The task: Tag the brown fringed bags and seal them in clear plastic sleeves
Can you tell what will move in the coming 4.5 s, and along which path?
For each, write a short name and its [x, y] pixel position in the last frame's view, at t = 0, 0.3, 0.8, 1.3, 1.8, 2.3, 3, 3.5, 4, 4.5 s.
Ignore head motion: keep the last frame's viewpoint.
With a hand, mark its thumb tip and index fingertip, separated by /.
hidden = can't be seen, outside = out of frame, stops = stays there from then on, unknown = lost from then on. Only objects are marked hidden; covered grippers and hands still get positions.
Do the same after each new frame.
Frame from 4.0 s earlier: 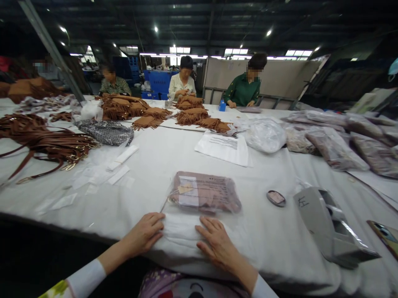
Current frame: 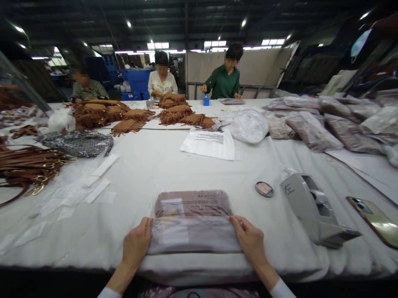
left hand: [150, 221]/[149, 225] [150, 221]/[149, 227] [148, 223]/[149, 227] [208, 259]/[212, 231] [205, 257]/[210, 235] [204, 254]/[211, 236] [205, 255]/[211, 233] stops
right hand: [233, 218]/[232, 218] [234, 216]/[237, 212] [212, 247]/[204, 230] [222, 242]/[215, 223] [370, 229]/[355, 231] unknown

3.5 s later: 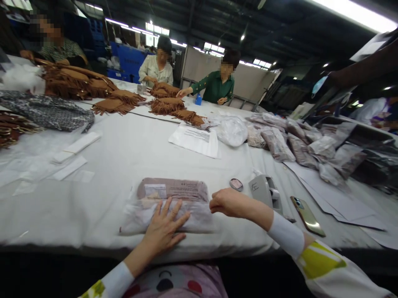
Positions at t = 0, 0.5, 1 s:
right hand: [214, 209]/[214, 212] [199, 202]/[200, 204] [200, 180]/[201, 178]

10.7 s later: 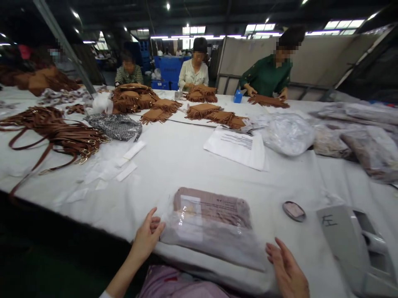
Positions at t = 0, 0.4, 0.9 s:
left hand: [163, 221]/[156, 209] [171, 216]/[163, 205] [175, 216]/[170, 214]
right hand: [273, 248]/[274, 238] [260, 233]/[263, 230] [251, 225]/[261, 214]

